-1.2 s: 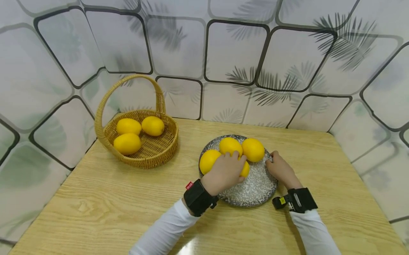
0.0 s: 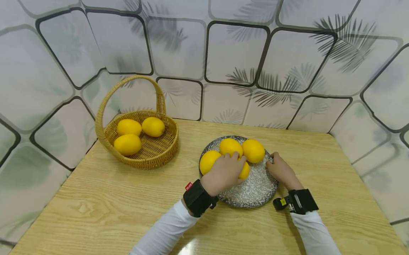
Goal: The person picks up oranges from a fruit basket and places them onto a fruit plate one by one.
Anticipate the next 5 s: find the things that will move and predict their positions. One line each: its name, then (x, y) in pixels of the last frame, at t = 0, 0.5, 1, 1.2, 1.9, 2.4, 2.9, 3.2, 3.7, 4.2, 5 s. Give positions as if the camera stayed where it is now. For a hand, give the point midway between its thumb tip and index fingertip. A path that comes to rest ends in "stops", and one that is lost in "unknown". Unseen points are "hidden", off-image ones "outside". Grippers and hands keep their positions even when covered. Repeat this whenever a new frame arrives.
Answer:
yellow orange: (128, 145) (128, 145) (128, 145) (128, 145) (128, 145) (128, 145) (128, 145) (128, 145) (128, 145) (127, 145) (140, 142)
left hand: (243, 170) (242, 168) (233, 153) (225, 148) (187, 135) (168, 135) (163, 140) (163, 141) (156, 136) (138, 134) (145, 139)

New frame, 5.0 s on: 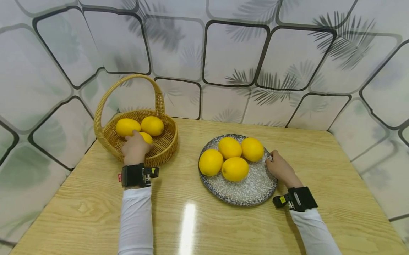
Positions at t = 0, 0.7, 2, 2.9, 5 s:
yellow orange: (140, 141) (145, 133) (165, 126) (161, 136) (264, 168)
left hand: (144, 138) (150, 130) (170, 124) (167, 131) (267, 170)

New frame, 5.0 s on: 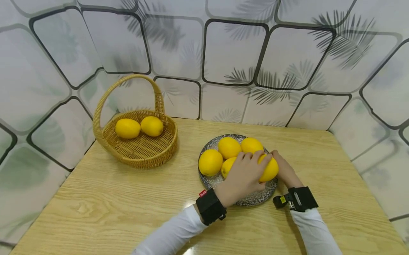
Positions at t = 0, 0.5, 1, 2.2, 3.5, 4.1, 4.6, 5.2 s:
yellow orange: (264, 168) (256, 169) stops
left hand: (267, 169) (262, 171) (262, 171) (249, 151) (162, 117) (166, 124) (162, 127) (155, 127)

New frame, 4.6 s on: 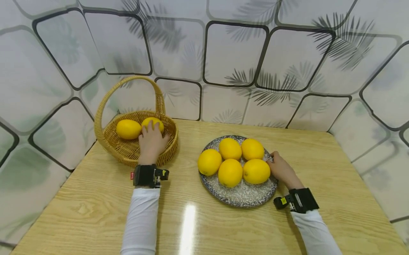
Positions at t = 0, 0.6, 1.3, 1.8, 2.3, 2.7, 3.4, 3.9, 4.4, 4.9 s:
yellow orange: (153, 127) (152, 127) (152, 128) (152, 128) (157, 130) (163, 134) (162, 139) (160, 136) (161, 130) (167, 125)

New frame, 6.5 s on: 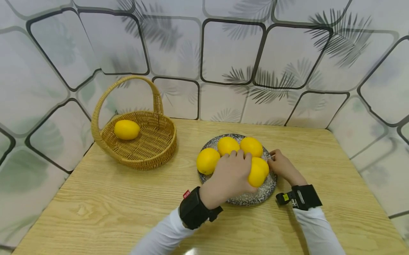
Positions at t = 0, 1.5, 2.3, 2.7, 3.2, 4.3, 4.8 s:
yellow orange: (251, 175) (256, 183) stops
yellow orange: (127, 130) (127, 130) (127, 130) (127, 130) (127, 130) (128, 129) (139, 131)
left hand: (251, 174) (260, 184) (259, 179) (249, 166) (176, 126) (134, 126) (142, 129)

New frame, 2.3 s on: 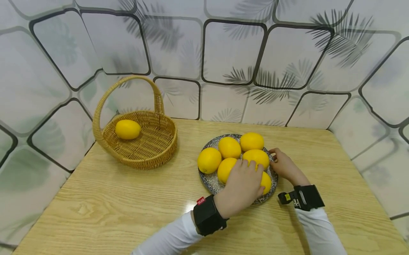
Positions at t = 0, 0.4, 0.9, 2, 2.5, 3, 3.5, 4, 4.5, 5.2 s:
yellow orange: (128, 129) (128, 129) (128, 129) (129, 128) (140, 131) (148, 134) (149, 136) (157, 129) (186, 146) (217, 177)
left hand: (260, 180) (250, 166) (177, 126) (135, 126) (143, 129) (152, 133) (153, 135) (161, 129) (191, 147) (222, 177)

